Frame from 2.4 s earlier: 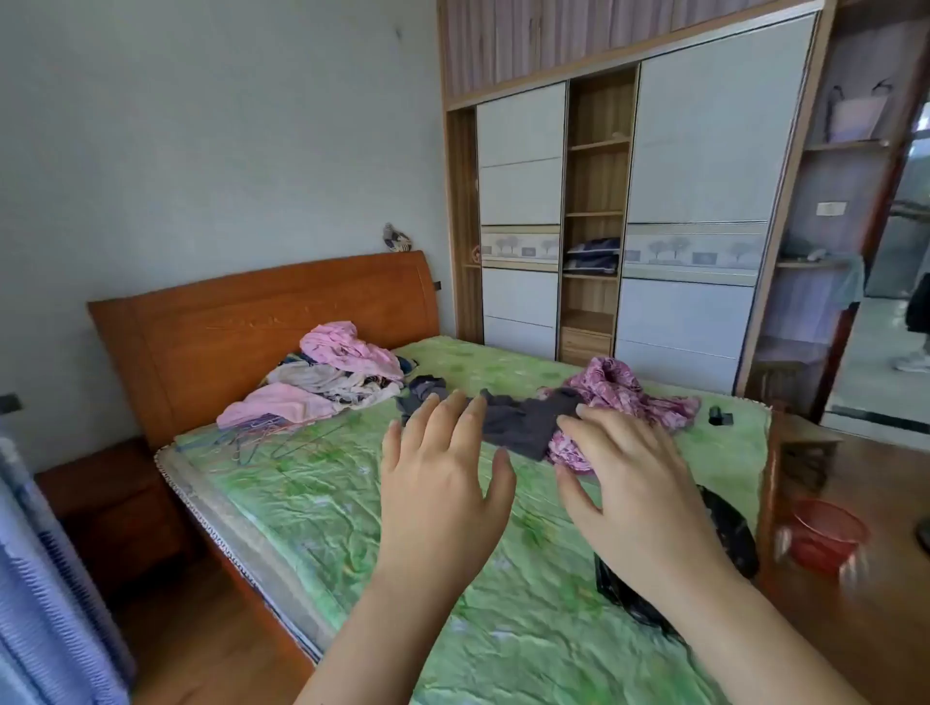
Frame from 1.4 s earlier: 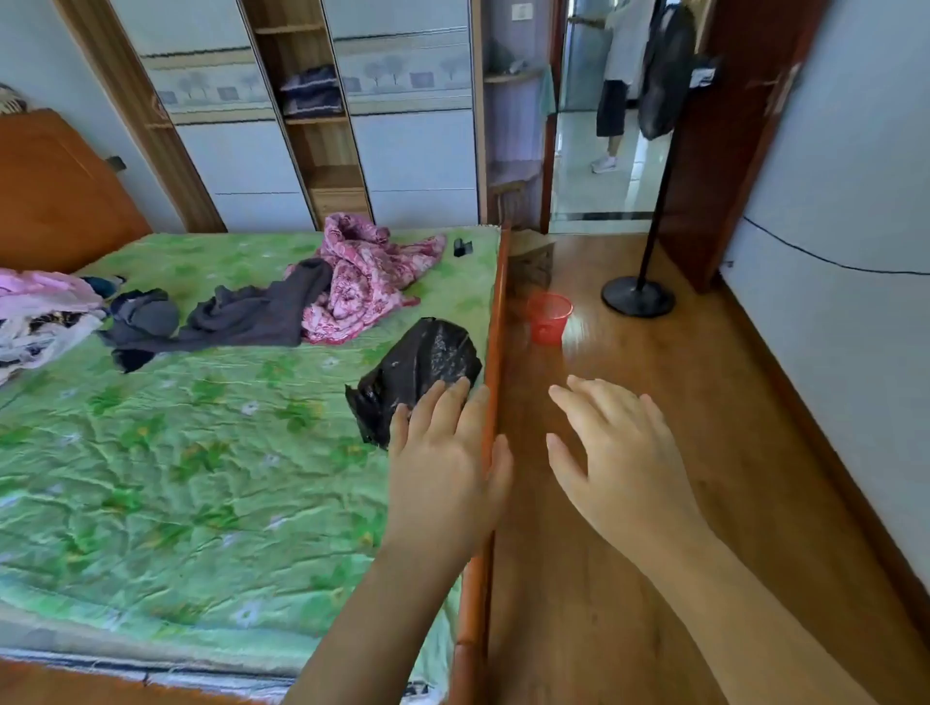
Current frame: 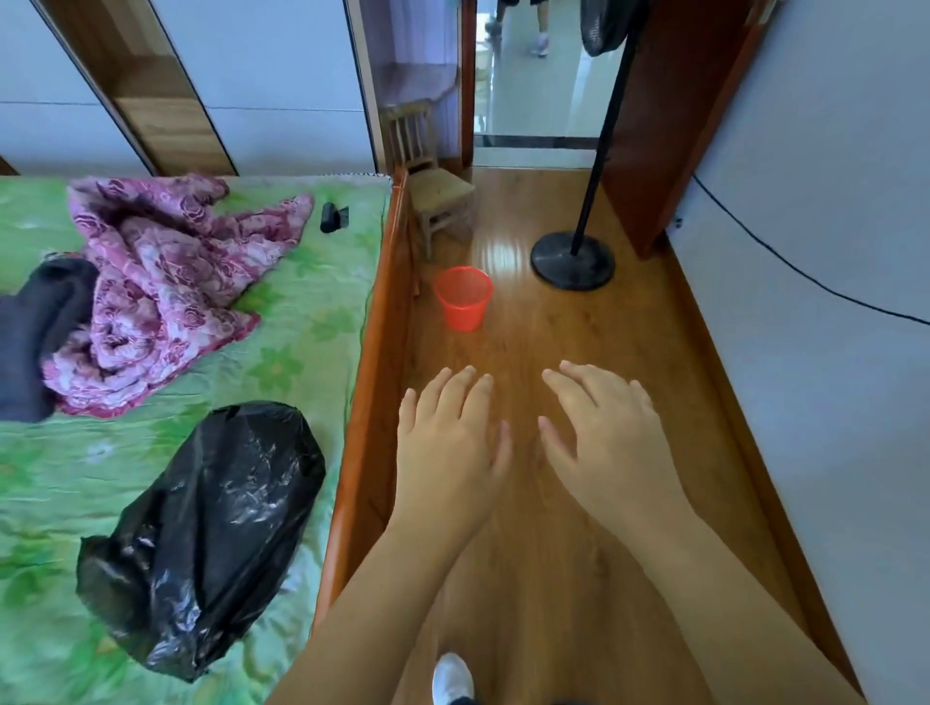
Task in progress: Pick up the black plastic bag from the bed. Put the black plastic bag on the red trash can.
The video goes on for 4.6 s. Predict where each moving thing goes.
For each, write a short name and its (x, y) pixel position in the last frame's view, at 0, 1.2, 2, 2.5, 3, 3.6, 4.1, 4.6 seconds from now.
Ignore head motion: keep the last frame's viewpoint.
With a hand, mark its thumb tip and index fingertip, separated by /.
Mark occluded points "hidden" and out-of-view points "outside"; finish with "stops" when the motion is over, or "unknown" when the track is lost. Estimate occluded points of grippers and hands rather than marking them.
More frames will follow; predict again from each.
black plastic bag: (206, 535) (206, 535) (206, 535) (206, 535) (206, 535) (182, 499) (151, 447) (210, 307)
left hand: (498, 424)/(484, 381) (496, 131)/(479, 119) (331, 179)/(305, 174) (290, 306)/(261, 312) (253, 419)/(222, 431) (237, 458)/(206, 471) (197, 419)/(160, 422) (231, 327)/(203, 320)
right hand: (545, 421)/(550, 378) (517, 131)/(513, 113) (332, 160)/(309, 149) (283, 267)/(254, 268) (222, 409)/(185, 415) (224, 450)/(220, 448) (190, 396)/(181, 395) (239, 268)/(231, 265)

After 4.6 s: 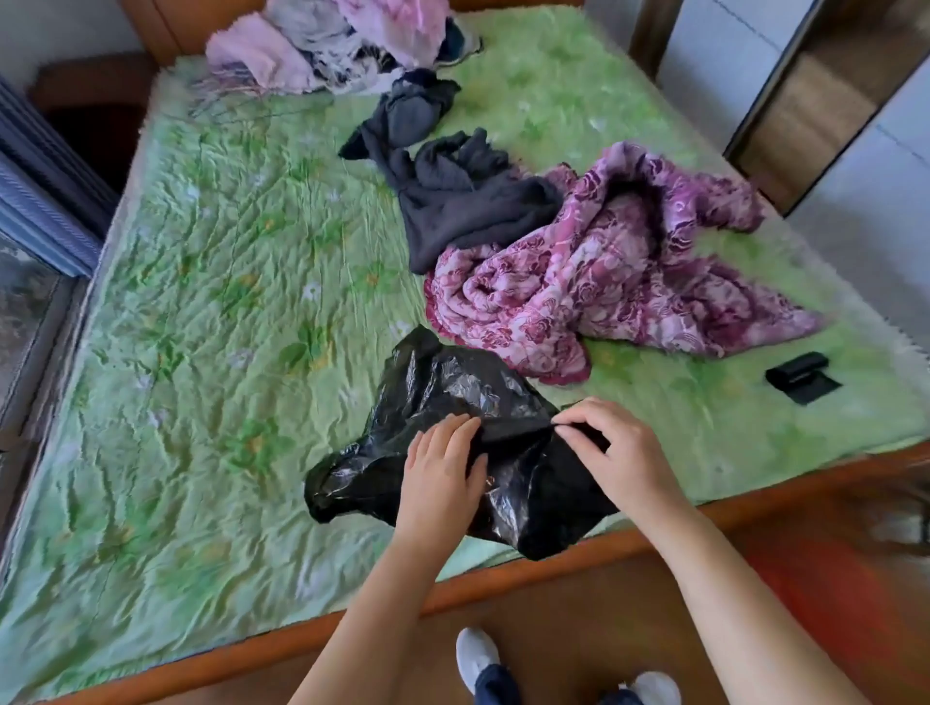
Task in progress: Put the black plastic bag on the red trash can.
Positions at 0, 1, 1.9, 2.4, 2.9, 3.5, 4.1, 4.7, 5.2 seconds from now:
black plastic bag: (472, 443) outside outside outside outside outside outside outside outside
left hand: (478, 458)/(472, 421) outside outside outside outside outside outside outside outside
right hand: (561, 430)/(557, 422) outside outside outside outside outside outside outside outside

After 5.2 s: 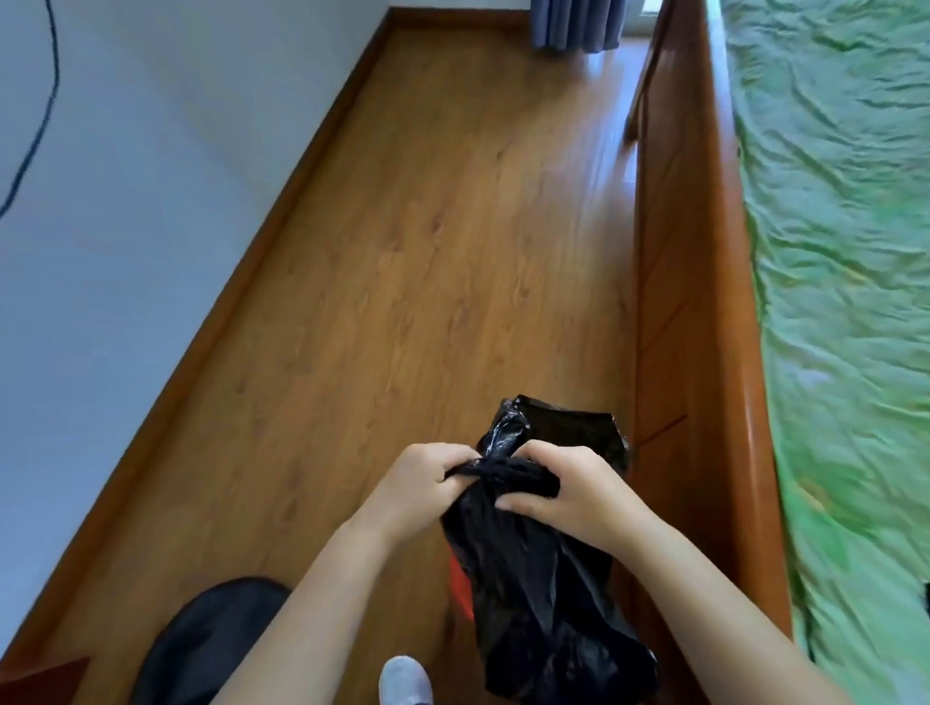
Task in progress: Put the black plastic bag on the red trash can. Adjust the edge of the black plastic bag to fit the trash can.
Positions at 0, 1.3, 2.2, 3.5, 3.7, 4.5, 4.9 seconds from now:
black plastic bag: (541, 560) (487, 596) (510, 571) (505, 574) (505, 573) (502, 580) (500, 581)
left hand: (472, 475)/(494, 477) (467, 558)/(466, 548) (467, 550)/(464, 512) (452, 530)/(458, 527) (448, 529)/(456, 533) (448, 510)/(450, 504) (434, 513)/(435, 517)
right hand: (496, 495)/(506, 475) (492, 557)/(509, 560) (511, 620)/(516, 588) (496, 514)/(498, 513) (500, 509)/(503, 507) (489, 499)/(490, 501) (489, 498)/(493, 502)

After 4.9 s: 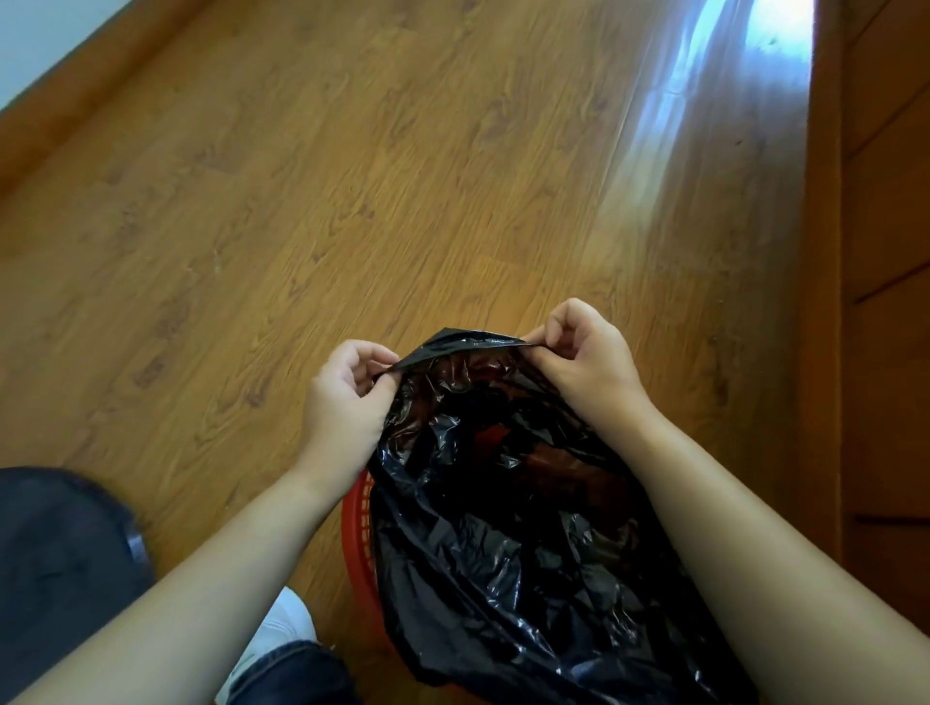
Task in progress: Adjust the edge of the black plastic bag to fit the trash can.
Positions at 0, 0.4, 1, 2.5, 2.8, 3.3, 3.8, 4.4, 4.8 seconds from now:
black plastic bag: (538, 531) (534, 534) (538, 541) (478, 380) (486, 372) (487, 380) (494, 393) (492, 396) (485, 389)
red mesh trash can: (359, 531) (359, 531) (359, 531) (377, 462) (381, 464) (373, 470) (389, 490) stops
left hand: (401, 367)/(400, 364) (388, 377)/(412, 379) (390, 388)/(409, 393) (372, 340)/(369, 345) (369, 342)/(368, 345) (358, 339)/(362, 338) (385, 348)/(392, 349) (386, 347)/(392, 350) (385, 342)/(391, 342)
right hand: (529, 351)/(547, 347) (536, 358)/(508, 354) (525, 374)/(509, 360) (453, 405)/(450, 343) (419, 529)/(407, 431) (439, 522)/(435, 438) (421, 487)/(423, 433) (443, 485)/(439, 441) (419, 475)/(427, 421)

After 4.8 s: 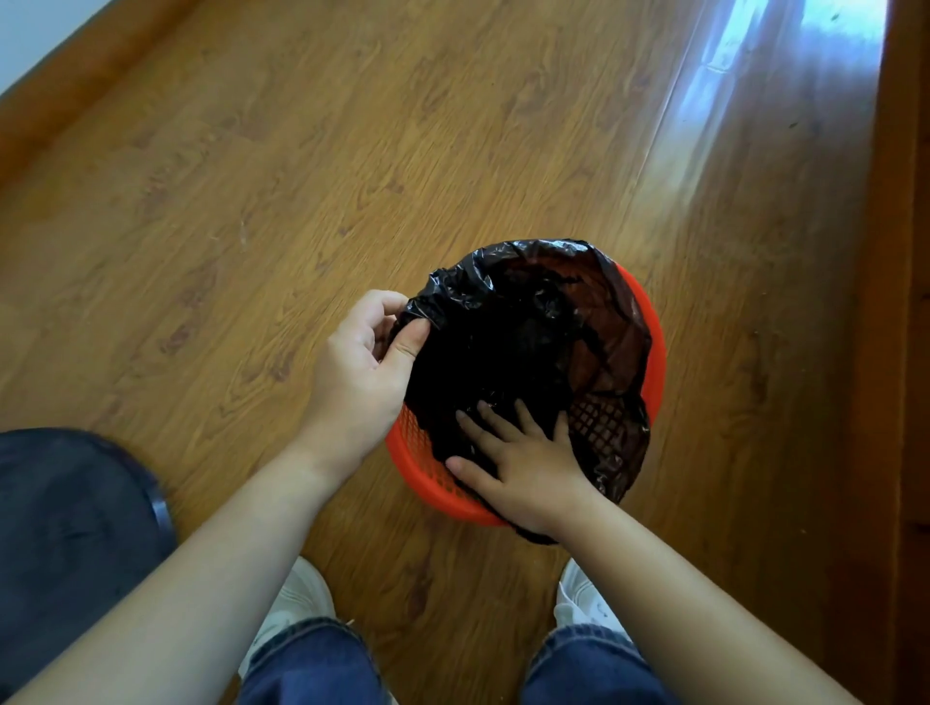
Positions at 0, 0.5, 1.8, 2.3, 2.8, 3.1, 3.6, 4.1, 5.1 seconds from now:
black plastic bag: (523, 371) (521, 385) (529, 290) (525, 289) (525, 301) (525, 303) (516, 301) (510, 299) (489, 292)
red mesh trash can: (429, 472) (415, 494) (480, 412) (480, 412) (480, 412) (480, 412) (559, 198) (529, 263) (510, 277)
left hand: (426, 315)/(432, 316) (422, 306)/(431, 308) (402, 346)/(400, 322) (462, 407)/(461, 374) (466, 416)/(439, 420) (468, 423)/(447, 401) (417, 411)/(434, 396) (413, 408)/(429, 387) (420, 407)/(444, 394)
right hand: (448, 457)/(455, 402) (458, 448)/(472, 395) (491, 382)/(486, 348) (480, 381)/(477, 376) (490, 427)/(510, 433) (500, 435)/(527, 439) (538, 416)/(553, 396) (540, 440)/(549, 437) (553, 406)/(547, 387)

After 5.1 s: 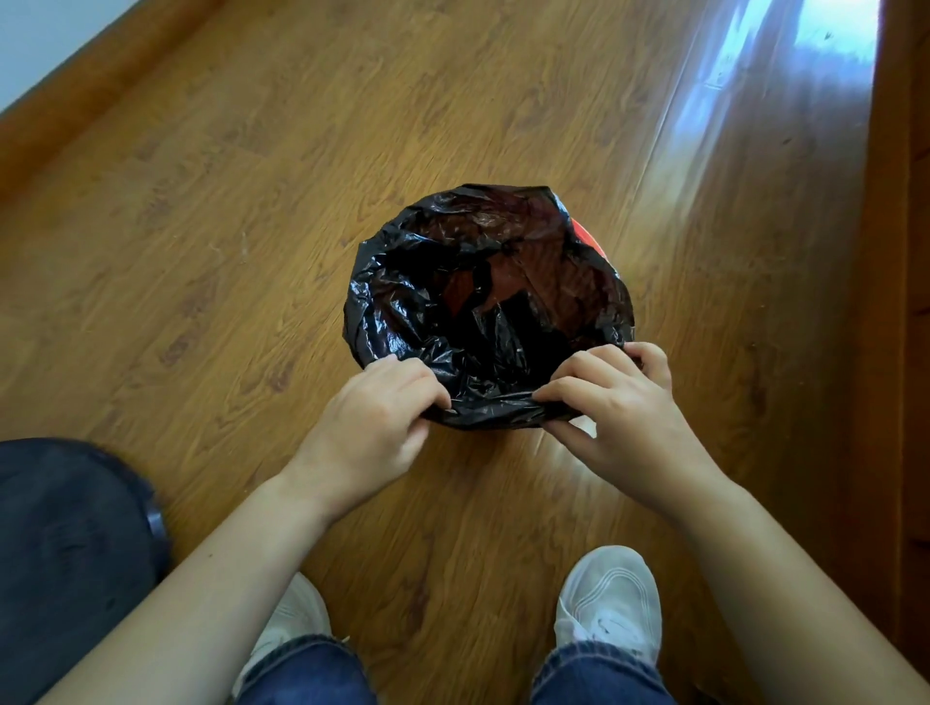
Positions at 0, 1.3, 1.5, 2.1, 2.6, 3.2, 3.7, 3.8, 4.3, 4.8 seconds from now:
red mesh trash can: (509, 291) (501, 302) (501, 302) (504, 302) (503, 304) (500, 300) (501, 299) (501, 300) (511, 308) (522, 321)
left hand: (419, 419)/(442, 407) (470, 430)/(480, 411) (458, 428)/(469, 409) (474, 431)/(486, 417) (499, 436)/(497, 411) (464, 427)/(468, 417) (491, 433)/(479, 404) (510, 429)/(489, 404) (462, 428)/(474, 415) (486, 439)/(489, 420)
right hand: (552, 420)/(546, 401) (511, 440)/(521, 423) (530, 434)/(540, 433) (516, 422)/(522, 397) (517, 420)/(525, 403) (535, 406)/(536, 399) (531, 421)/(536, 414) (528, 422)/(533, 413) (523, 421)/(530, 400) (505, 421)/(519, 406)

